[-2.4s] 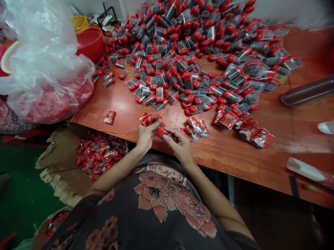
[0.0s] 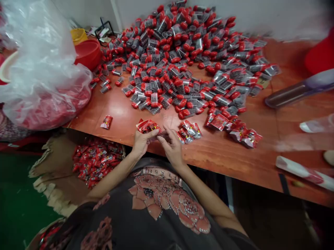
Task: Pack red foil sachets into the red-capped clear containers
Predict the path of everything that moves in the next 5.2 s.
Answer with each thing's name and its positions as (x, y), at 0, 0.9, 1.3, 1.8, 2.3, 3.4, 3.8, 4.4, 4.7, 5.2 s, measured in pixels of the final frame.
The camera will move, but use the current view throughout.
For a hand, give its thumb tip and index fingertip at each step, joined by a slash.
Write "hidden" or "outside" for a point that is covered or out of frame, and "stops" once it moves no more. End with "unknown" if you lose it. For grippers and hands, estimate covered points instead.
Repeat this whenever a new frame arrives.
bunch of red foil sachets: (145, 127) (143, 129) (145, 130) (142, 129) (141, 132) (143, 134) (143, 133) (144, 132) (145, 135) (141, 136)
red-capped clear container: (162, 132) (162, 134) (161, 135) (155, 131) (156, 135) (158, 139) (157, 139) (160, 142) (158, 145) (155, 145)
red foil sachet: hidden (157, 129) (155, 130) hidden hidden (151, 132) (150, 132) (153, 129) (154, 133) (150, 132)
left hand: (159, 130)/(154, 127) (155, 130)/(150, 127) (159, 134)/(154, 130) (155, 130)/(151, 130) (155, 132)/(152, 132) (158, 139)/(153, 137) (159, 138)/(154, 136) (159, 136)/(155, 133) (160, 141)/(154, 136) (153, 137)/(149, 137)
right hand: (160, 137)/(162, 125) (163, 139)/(161, 131) (160, 139)/(161, 131) (158, 139)/(156, 135) (159, 141)/(157, 134) (161, 145)/(161, 135) (160, 145)/(161, 136) (165, 142)/(163, 136) (164, 143)/(160, 141) (160, 148)/(159, 140)

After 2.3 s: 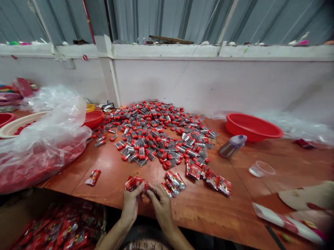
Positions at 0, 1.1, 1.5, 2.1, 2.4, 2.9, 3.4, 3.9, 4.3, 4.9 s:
bunch of red foil sachets: (132, 185) (134, 186) (134, 185) (135, 184) (136, 188) (131, 190) (133, 190) (124, 185) (127, 189) (123, 188)
red-capped clear container: (146, 187) (148, 191) (147, 192) (149, 195) (148, 200) (144, 200) (145, 196) (146, 199) (145, 202) (147, 197)
red foil sachet: hidden (141, 184) (140, 184) (143, 181) (144, 185) (140, 185) (139, 186) (140, 188) (141, 190) (143, 192)
left hand: (144, 184)/(142, 184) (147, 191)/(143, 189) (148, 190)/(143, 189) (148, 188)/(144, 186) (149, 194)/(144, 189) (143, 189)/(139, 190) (146, 196)/(141, 192) (137, 188)/(131, 182) (139, 188)/(135, 191) (137, 189)/(132, 189)
right hand: (148, 194)/(147, 185) (151, 199)/(150, 187) (150, 199)/(150, 188) (154, 195)/(152, 188) (154, 196)/(149, 194) (150, 205)/(148, 194) (151, 203)/(149, 195) (148, 206)/(146, 194) (149, 209)/(147, 197) (152, 206)/(150, 194)

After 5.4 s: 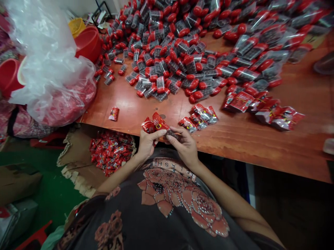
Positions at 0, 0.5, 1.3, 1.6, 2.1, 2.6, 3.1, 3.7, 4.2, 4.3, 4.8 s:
bunch of red foil sachets: (148, 126) (152, 123) (162, 118) (162, 121) (158, 116) (154, 114) (152, 114) (154, 115) stops
red-capped clear container: (165, 128) (167, 124) (181, 119) (186, 121) (184, 125) (184, 125) (184, 125) hidden hidden hidden hidden
red-capped clear container: hidden hidden hidden hidden hidden hidden (199, 91) (170, 117) (174, 116) stops
red foil sachet: (160, 122) (161, 119) (178, 118) (184, 120) (183, 124) (183, 124) (183, 124) hidden hidden hidden hidden
left hand: (166, 130)/(159, 132) (169, 127)/(163, 128) (172, 118)/(169, 118) (168, 117)/(167, 113) (165, 114)/(161, 112) (161, 110)/(157, 110) (157, 109)/(155, 110) (160, 108)/(158, 110) stops
right hand: (168, 137)/(169, 129) (170, 133)/(171, 122) (187, 125)/(186, 118) (187, 122)/(186, 115) (170, 118)/(164, 111) (199, 96)/(192, 94) (194, 96)/(191, 90) (169, 120)/(166, 111) (171, 119)/(170, 109) (172, 120)/(171, 109) (172, 121)/(171, 111)

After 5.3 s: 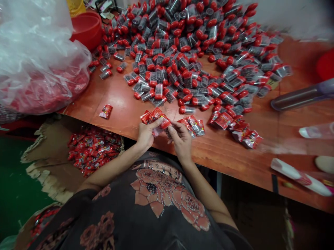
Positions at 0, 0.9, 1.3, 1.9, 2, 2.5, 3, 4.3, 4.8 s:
bunch of red foil sachets: (152, 119) (152, 119) (152, 120) (152, 120) (148, 116) (149, 119) (139, 114) (145, 125) (150, 126)
red-capped clear container: (169, 128) (169, 131) (169, 128) (167, 127) (166, 126) (167, 128) (164, 128) (159, 131) (161, 130)
red foil sachet: hidden hidden hidden (161, 118) (159, 114) (160, 115) (162, 122) (154, 123) (159, 125)
left hand: (163, 118)/(158, 116) (165, 120)/(160, 117) (168, 125)/(164, 121) (167, 123)/(162, 124) (164, 120)/(159, 120) (167, 124)/(161, 121) (155, 117)/(148, 113) (163, 131)/(155, 130) (167, 133)/(160, 131)
right hand: (170, 128)/(170, 122) (170, 130)/(170, 125) (172, 130)/(174, 118) (169, 129)/(169, 122) (166, 130)/(167, 121) (168, 134)/(170, 120) (166, 138)/(166, 125) (162, 140)/(162, 131) (162, 141)/(168, 130)

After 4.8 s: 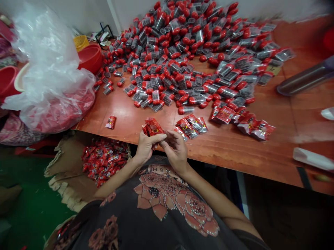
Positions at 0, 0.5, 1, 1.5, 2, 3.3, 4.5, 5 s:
bunch of red foil sachets: (148, 129) (150, 132) (148, 131) (148, 134) (152, 129) (153, 125) (150, 122) (149, 124)
red-capped clear container: (158, 132) (161, 130) (161, 130) (172, 130) (182, 126) hidden hidden hidden
red-capped clear container: (186, 110) (186, 110) (186, 110) (186, 110) (186, 110) (166, 124) (165, 133) (165, 131)
red foil sachet: (155, 127) (159, 126) (159, 128) (171, 129) (182, 124) hidden hidden hidden
left hand: (165, 134)/(158, 133) (164, 133)/(158, 135) (162, 131)/(158, 133) (153, 126)/(154, 128) (160, 131)/(157, 128) (157, 116)/(156, 119) (162, 121)/(157, 119) (165, 127)/(161, 124)
right hand: (161, 143)/(166, 131) (166, 137)/(171, 127) (164, 139)/(165, 128) (172, 136)/(173, 129) (160, 130)/(160, 123) (167, 126)/(163, 119) (165, 131)/(163, 120) (167, 130)/(165, 119)

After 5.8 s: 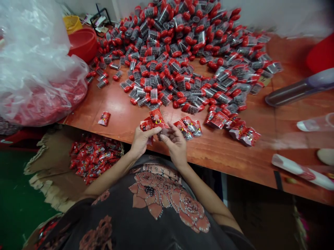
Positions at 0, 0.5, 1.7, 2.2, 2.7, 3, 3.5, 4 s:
bunch of red foil sachets: (147, 125) (144, 127) (140, 131) (141, 129) (142, 128) (144, 128) stops
red-capped clear container: (162, 128) (160, 128) (158, 131) (156, 129) stops
red foil sachet: (157, 118) (157, 118) (153, 124) (151, 122) (149, 122) (151, 125) stops
left hand: (160, 127)/(155, 127) (158, 126)/(153, 125) (152, 127)/(148, 128) (155, 130)/(149, 131) (157, 131)/(152, 131) (160, 133)/(154, 129) (161, 134)/(156, 122) (162, 134)/(157, 124)
right hand: (161, 136)/(166, 121) (161, 135)/(165, 124) (164, 136)/(162, 125) (160, 138)/(161, 125) (159, 139)/(159, 129) (158, 141)/(160, 132) (159, 139)/(165, 132) (161, 139)/(165, 133)

